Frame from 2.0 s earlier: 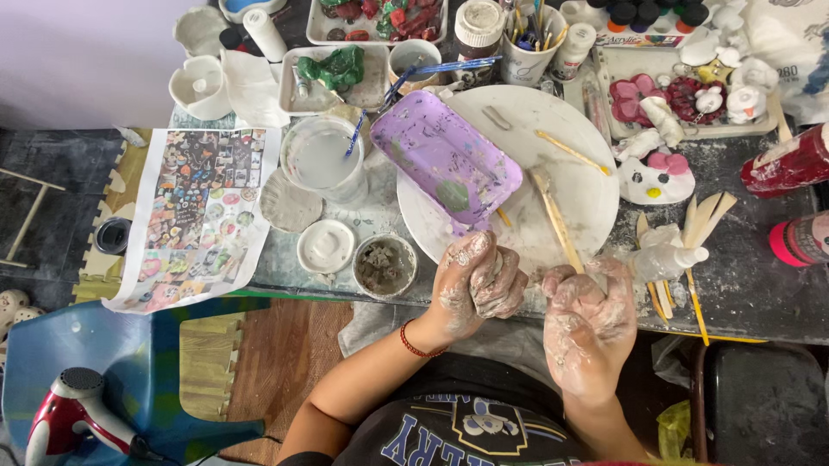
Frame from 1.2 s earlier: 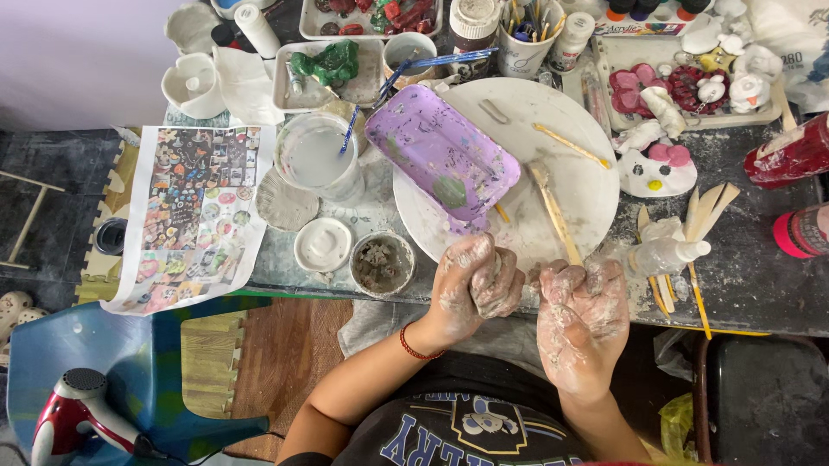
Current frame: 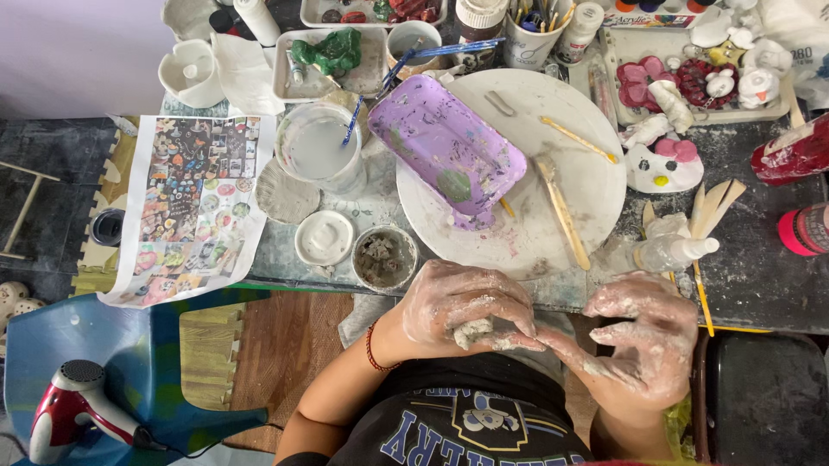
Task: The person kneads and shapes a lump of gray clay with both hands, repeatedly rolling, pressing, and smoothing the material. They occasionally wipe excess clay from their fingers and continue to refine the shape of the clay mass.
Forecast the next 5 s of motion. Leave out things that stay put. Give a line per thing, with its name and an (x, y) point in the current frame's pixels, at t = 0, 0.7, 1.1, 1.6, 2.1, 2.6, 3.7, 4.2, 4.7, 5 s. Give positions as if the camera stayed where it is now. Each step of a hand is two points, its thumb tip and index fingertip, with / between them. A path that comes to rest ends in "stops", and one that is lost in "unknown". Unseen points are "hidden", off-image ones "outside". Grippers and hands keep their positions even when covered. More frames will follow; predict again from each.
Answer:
lump of gray clay: (474, 331) (478, 332) (478, 334) (476, 342) (470, 333) (471, 326) (481, 319) (481, 311) (480, 318) (478, 323)
left hand: (521, 345)/(526, 325) (525, 347)/(522, 329) (525, 349)/(524, 331) (526, 361)/(523, 344) (525, 376)/(519, 351) (527, 372)/(526, 338) (518, 363)/(511, 344) (508, 325)/(531, 312) (507, 330)/(533, 321) (514, 348)/(536, 326)
right hand: (533, 329)/(603, 330) (529, 335)/(599, 332) (531, 335)/(600, 335) (540, 357)/(581, 327) (540, 356)/(547, 321) (535, 355)/(558, 333) (527, 368)/(559, 341) (538, 327)/(557, 306) (548, 331)/(546, 313) (556, 339)/(549, 321)

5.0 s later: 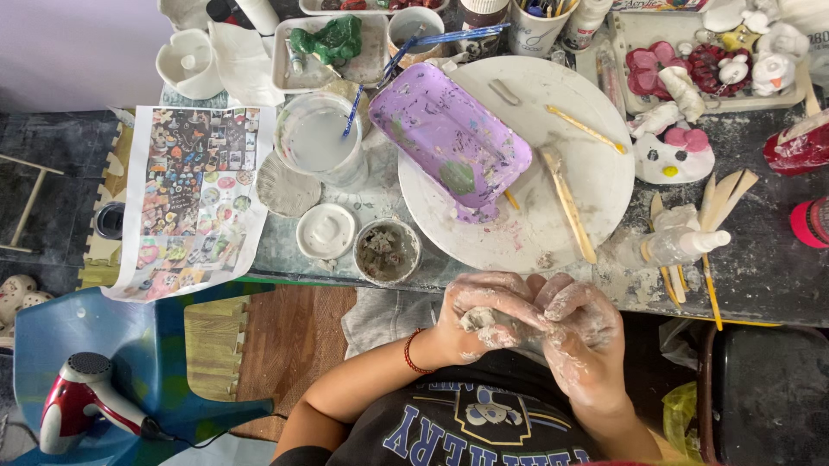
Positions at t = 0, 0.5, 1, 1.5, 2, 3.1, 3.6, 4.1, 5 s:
lump of gray clay: (482, 320) (480, 330) (501, 314) (516, 296) (519, 296) (540, 294) (655, 322) (481, 290) (467, 312)
left hand: (518, 346)/(541, 322) (520, 366)/(538, 327) (511, 341)/(537, 261) (524, 308)/(538, 255) (502, 295)/(525, 225) (449, 248)/(541, 233) (447, 236)/(523, 203) (412, 226)/(491, 175) (422, 239)/(444, 304)
right hand: (561, 336)/(554, 318) (557, 339)/(556, 329) (575, 352)/(608, 291) (534, 339)/(587, 250) (552, 306)/(577, 231) (502, 297)/(520, 254) (743, 366)/(641, 327) (518, 373)/(475, 302) (542, 280)/(551, 254)

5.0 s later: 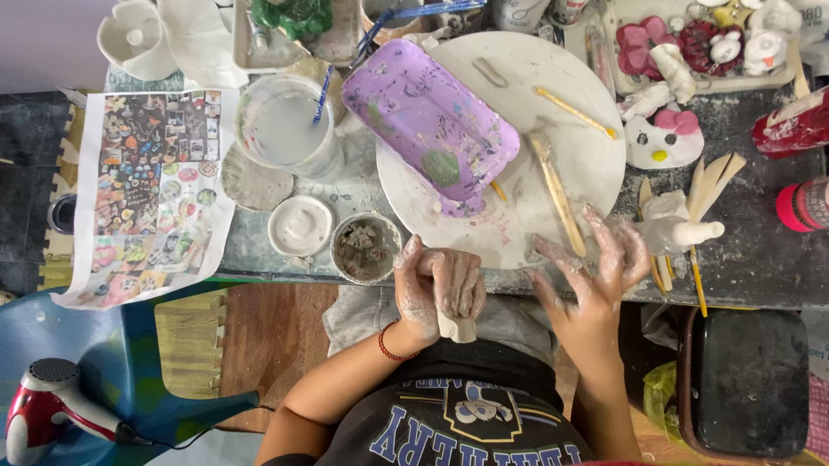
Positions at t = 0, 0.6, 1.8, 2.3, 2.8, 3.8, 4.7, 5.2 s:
lump of gray clay: (455, 311) (466, 306) (479, 298) (482, 322) (485, 347) (479, 342) (484, 320) (559, 332)
left hand: (405, 235)/(431, 302) (431, 240)/(463, 263) (536, 320)/(523, 266) (531, 334)/(531, 294) (526, 325)/(531, 308) (499, 283)/(514, 293) (488, 300)/(452, 237) (546, 354)/(564, 247)
right hand: (532, 272)/(542, 246) (525, 271)/(545, 258) (565, 301)/(560, 284) (561, 310)/(544, 263) (572, 321)/(545, 268) (597, 300)/(560, 276) (647, 353)/(604, 253) (765, 312)/(702, 240)

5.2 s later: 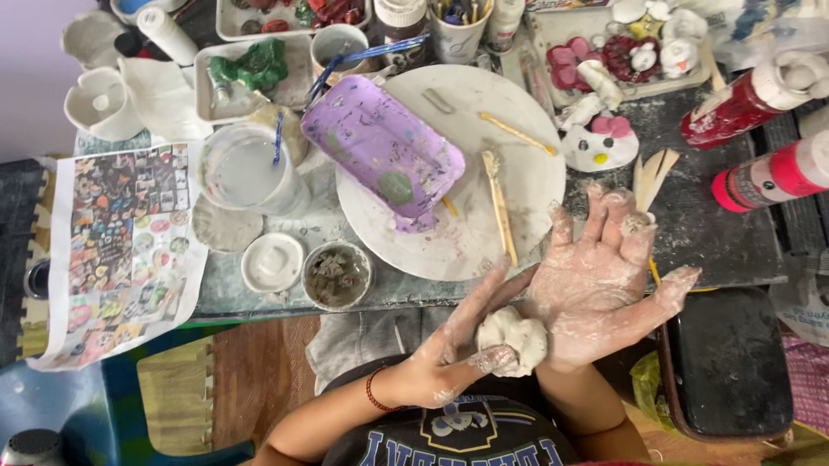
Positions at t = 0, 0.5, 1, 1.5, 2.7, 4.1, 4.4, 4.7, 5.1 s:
lump of gray clay: (512, 340) (473, 299) (478, 261) (486, 267) (486, 282) (472, 300) (473, 301) (470, 298) (467, 288)
left hand: (504, 364)/(505, 260) (467, 303)/(472, 232) (480, 292)/(478, 218) (498, 280)/(472, 213) (511, 308)/(495, 244) (492, 303)/(484, 274) (491, 307)/(481, 274) (486, 305)/(477, 270) (481, 294)/(474, 258)
right hand: (692, 299)/(625, 239) (715, 329)/(599, 258) (590, 359)/(560, 268) (511, 372)/(521, 270) (655, 357)/(538, 283) (528, 359)/(528, 293) (528, 359)/(522, 295) (513, 353)/(514, 295) (534, 359)/(522, 303)

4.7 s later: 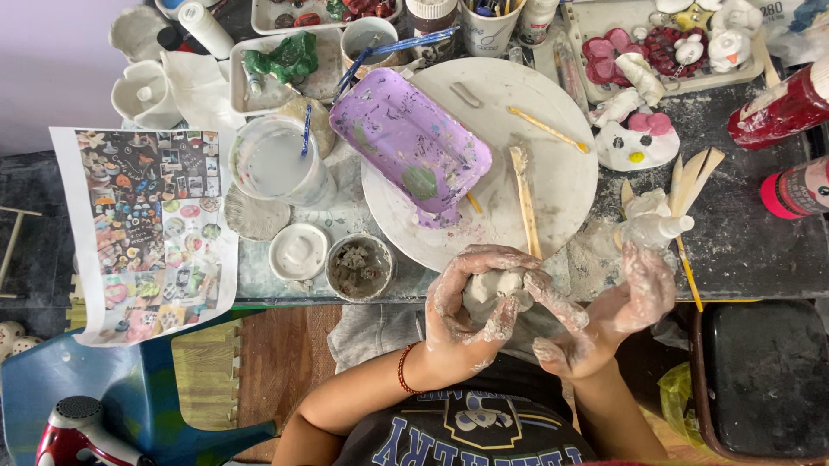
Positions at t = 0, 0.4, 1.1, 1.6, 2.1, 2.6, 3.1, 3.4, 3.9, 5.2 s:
lump of gray clay: (497, 293) (495, 282) (496, 282) (453, 252) (449, 253) (464, 251) (508, 296) (590, 316) (595, 317) (585, 320)
left hand: (514, 300)/(506, 265) (509, 289)/(503, 252) (511, 293)/(503, 248) (441, 272)/(443, 213) (439, 265)/(441, 219) (453, 266)/(450, 222) (550, 360)/(520, 304) (633, 402)/(652, 336) (598, 349)/(648, 332) (588, 338)/(610, 282)
right hand: (539, 351)/(543, 292) (562, 359)/(552, 300) (650, 319)/(569, 241) (571, 315)/(538, 272) (569, 323)/(547, 284) (710, 321)/(630, 278) (711, 365)/(619, 258) (638, 291)/(582, 233) (622, 304)/(579, 237) (710, 328)/(606, 247)

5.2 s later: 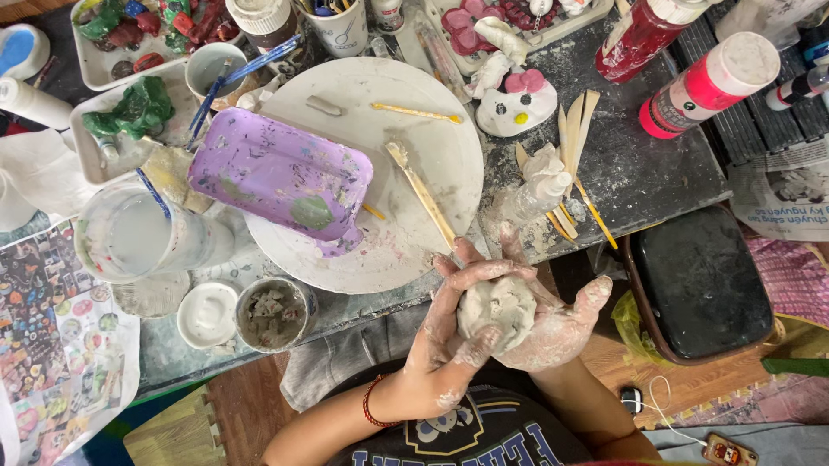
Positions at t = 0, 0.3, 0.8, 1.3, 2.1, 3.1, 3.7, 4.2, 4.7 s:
lump of gray clay: (497, 311) (494, 313) (484, 310) (459, 337) (350, 292) (397, 287) (398, 290) (402, 302) hidden
left hand: (497, 333)/(502, 272) (498, 326)/(499, 284) (474, 335)/(493, 277) (424, 338)/(452, 316) (324, 290)/(338, 271) (381, 284)/(392, 265) (379, 287)/(390, 267) (364, 295)/(396, 262) (318, 333)/(337, 385)
right hand: (615, 282)/(504, 228) (622, 285)/(504, 232) (493, 323)/(503, 254) (483, 368)/(501, 260) (420, 281)/(419, 260) (531, 297)/(573, 246) (526, 301)/(559, 269) (504, 314)/(519, 310) (439, 358)/(449, 312)

